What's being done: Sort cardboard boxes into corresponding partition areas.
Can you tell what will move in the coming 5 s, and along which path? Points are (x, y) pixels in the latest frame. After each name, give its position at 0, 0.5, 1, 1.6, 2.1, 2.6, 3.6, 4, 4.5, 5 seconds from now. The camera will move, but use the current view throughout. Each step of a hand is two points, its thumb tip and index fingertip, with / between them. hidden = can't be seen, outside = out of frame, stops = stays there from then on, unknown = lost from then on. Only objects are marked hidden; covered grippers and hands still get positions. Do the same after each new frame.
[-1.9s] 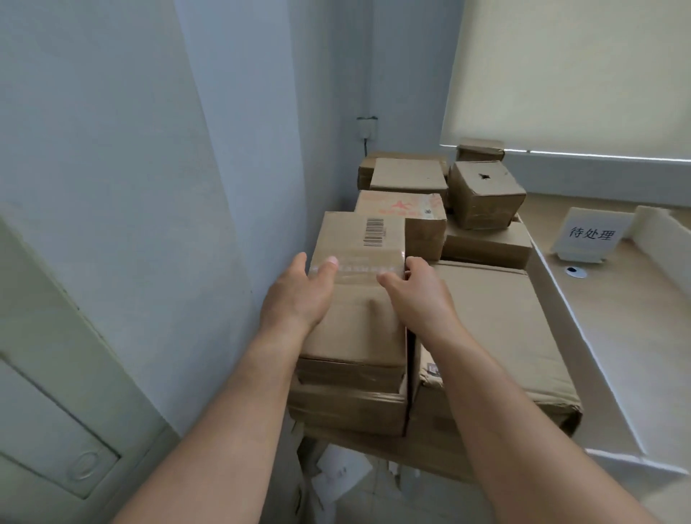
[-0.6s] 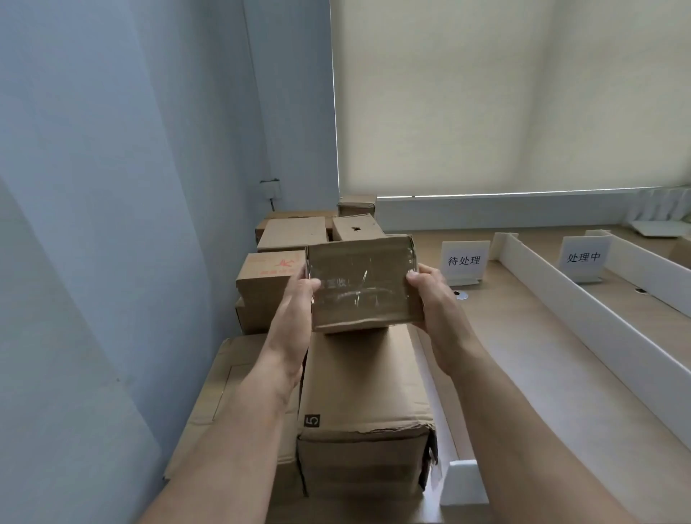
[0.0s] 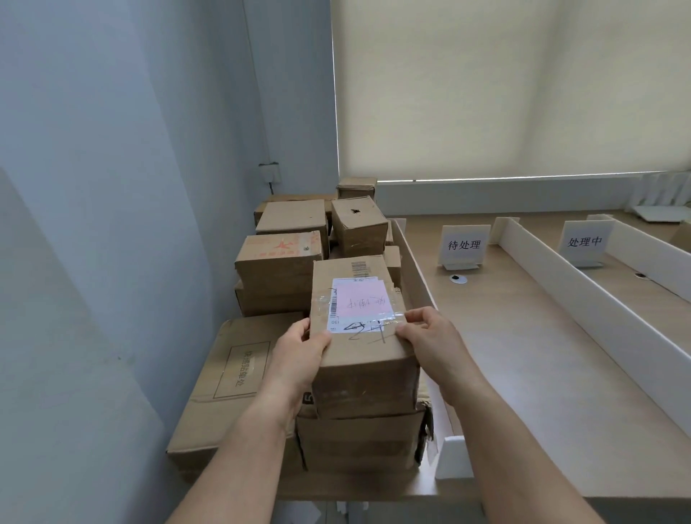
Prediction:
small cardboard box with pink note: (362, 333) (364, 333) (357, 341) (358, 323) (358, 325) (351, 344) (338, 303) (354, 310) (568, 336) outside
left hand: (325, 328)/(325, 316) (327, 332)/(315, 309) (273, 320)/(231, 317) (286, 287)/(247, 280) (260, 319)/(251, 339) (294, 297)/(309, 309) (312, 324)/(289, 282) (327, 333)/(291, 288) (534, 369)/(500, 304) outside
right hand: (396, 325)/(395, 319) (398, 326)/(400, 321) (440, 288)/(442, 305) (439, 258)/(447, 272) (440, 252)/(424, 267) (404, 280)/(398, 324) (356, 319)/(393, 277) (374, 335)/(426, 285) (588, 371)/(669, 322) outside

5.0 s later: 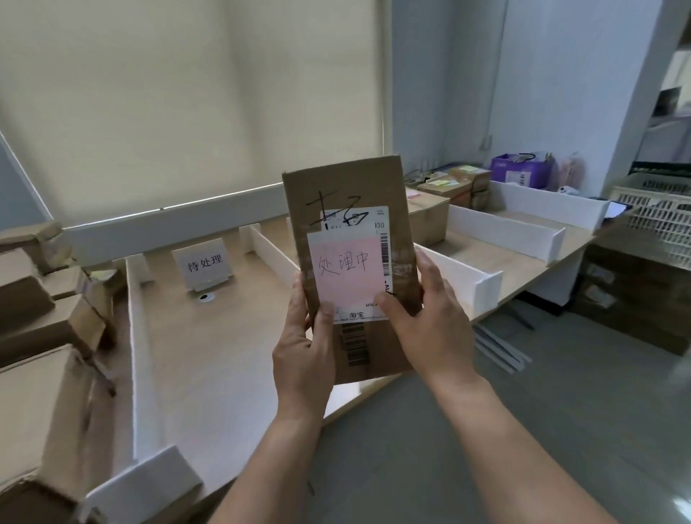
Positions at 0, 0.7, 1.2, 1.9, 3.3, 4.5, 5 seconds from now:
small cardboard box with pink note: (354, 270) (402, 220) (362, 251) (334, 278) (308, 249) (304, 257) (304, 257)
left hand: (332, 299)/(301, 262) (391, 227)/(371, 207) (354, 247)/(337, 237) (324, 264)/(316, 264) (302, 235)/(290, 228) (297, 265)/(260, 277) (165, 405)/(93, 436)
right hand: (376, 291)/(411, 243) (416, 222)/(434, 196) (375, 239)/(381, 224) (346, 254)/(344, 253) (321, 231)/(326, 233) (305, 261)/(293, 258) (165, 393)/(157, 371)

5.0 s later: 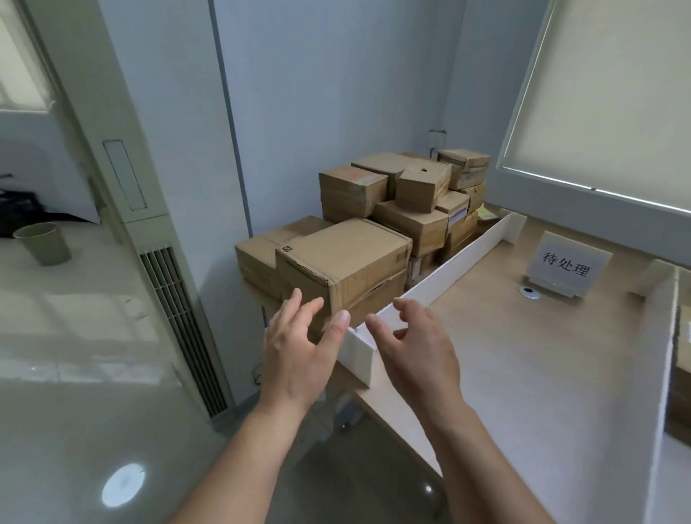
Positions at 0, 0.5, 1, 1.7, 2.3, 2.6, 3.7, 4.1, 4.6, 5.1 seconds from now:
cardboard box with green note: (275, 248) (275, 248) (275, 248) (275, 248) (278, 242) (254, 218) (309, 156) (298, 205) (301, 218) (303, 210)
left hand: (346, 314)/(326, 290) (282, 260)/(267, 247) (295, 209)/(288, 199) (275, 206)/(273, 199) (272, 234)/(270, 236) (247, 211)/(245, 215) (274, 144)/(301, 156) (285, 172)/(298, 190) (288, 203)/(296, 208) (270, 191)/(302, 196)
right hand: (366, 310)/(388, 295) (334, 257)/(357, 259) (338, 217)/(356, 220) (289, 213)/(309, 214) (288, 238)/(312, 243) (268, 211)/(292, 214) (379, 178)/(355, 193) (356, 189)/(342, 223) (346, 221)/(338, 233) (358, 221)/(346, 236)

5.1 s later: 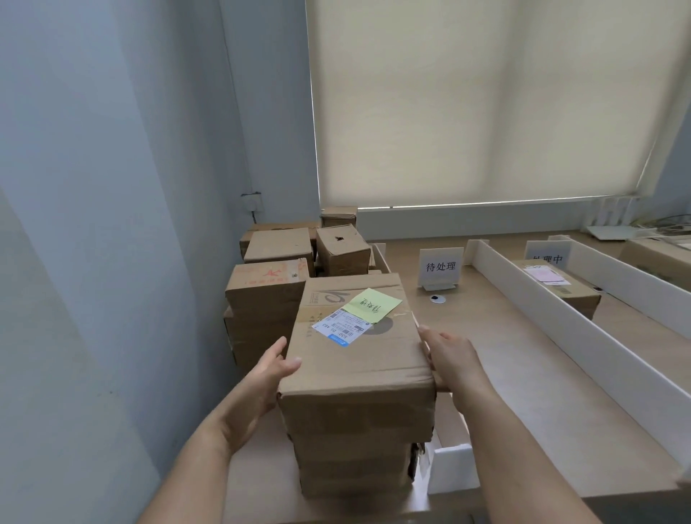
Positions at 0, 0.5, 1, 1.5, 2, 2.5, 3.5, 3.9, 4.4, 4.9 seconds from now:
cardboard box with green note: (356, 354) (352, 342) (354, 341) (362, 340) (357, 355) (358, 353) (344, 313) (341, 318) (340, 291) (440, 256)
left hand: (307, 361)/(291, 335) (250, 350)/(233, 345) (321, 347)/(283, 356) (264, 332)/(245, 340) (282, 346)/(238, 345) (320, 348)/(315, 356) (311, 334)/(275, 301) (304, 358)/(256, 311) (301, 335)/(261, 283) (401, 296)/(363, 243)
right hand: (419, 325)/(419, 350) (429, 316)/(431, 348) (422, 288)/(437, 278) (468, 282)/(472, 316) (480, 301)/(481, 335) (451, 283)/(448, 296) (396, 338)/(402, 287) (398, 350)/(412, 296) (409, 332)/(429, 281) (509, 307)/(547, 259)

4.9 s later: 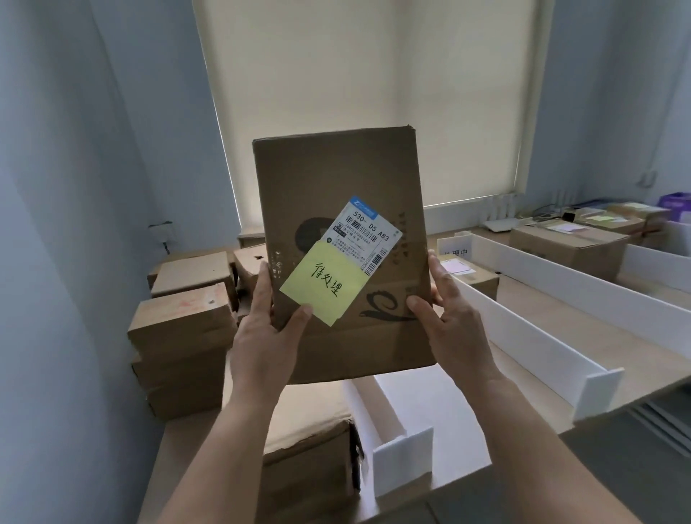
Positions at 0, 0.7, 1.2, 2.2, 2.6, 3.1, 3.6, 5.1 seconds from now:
cardboard box with green note: (343, 256) (439, 283) (413, 332) (365, 310) (366, 301) (366, 307) stops
large cardboard box marked 5: (302, 448) (302, 448) (302, 448) (302, 448) (302, 448) (302, 448) (302, 448) (259, 447)
left hand: (311, 300)/(265, 252) (432, 293)/(399, 271) (402, 337)/(378, 325) (344, 303)/(331, 302) (356, 297)/(343, 291) (394, 293)/(374, 287) (394, 297)/(369, 291) (211, 402)/(205, 415)
right hand: (410, 294)/(432, 246) (483, 290)/(482, 262) (451, 324)/(443, 306) (388, 297)/(386, 289) (391, 287)/(394, 286) (414, 286)/(412, 282) (418, 289)/(416, 284) (289, 394)/(310, 391)

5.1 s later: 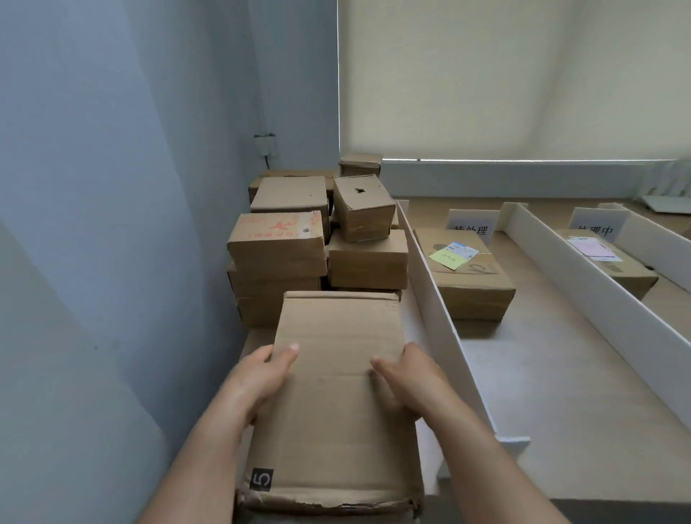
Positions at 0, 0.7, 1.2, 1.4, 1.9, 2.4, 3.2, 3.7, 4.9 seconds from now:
large cardboard box marked 5: (335, 400) (323, 338) (338, 376) (335, 400) (340, 399) (335, 401) (342, 401) (337, 354) (451, 286)
left hand: (294, 339)/(286, 346) (223, 346)/(241, 343) (168, 363)/(208, 370) (232, 390)/(247, 394) (240, 388)/(230, 361) (273, 366)/(289, 396) (274, 418)/(245, 386) (269, 421)/(211, 363) (415, 445)/(308, 320)
right hand: (373, 354)/(393, 355) (369, 329)/(360, 336) (373, 357)/(366, 368) (356, 385)/(364, 409) (371, 425)/(373, 411) (361, 393)/(369, 376) (325, 419)/(360, 391) (323, 420)/(377, 364) (523, 475)/(678, 413)

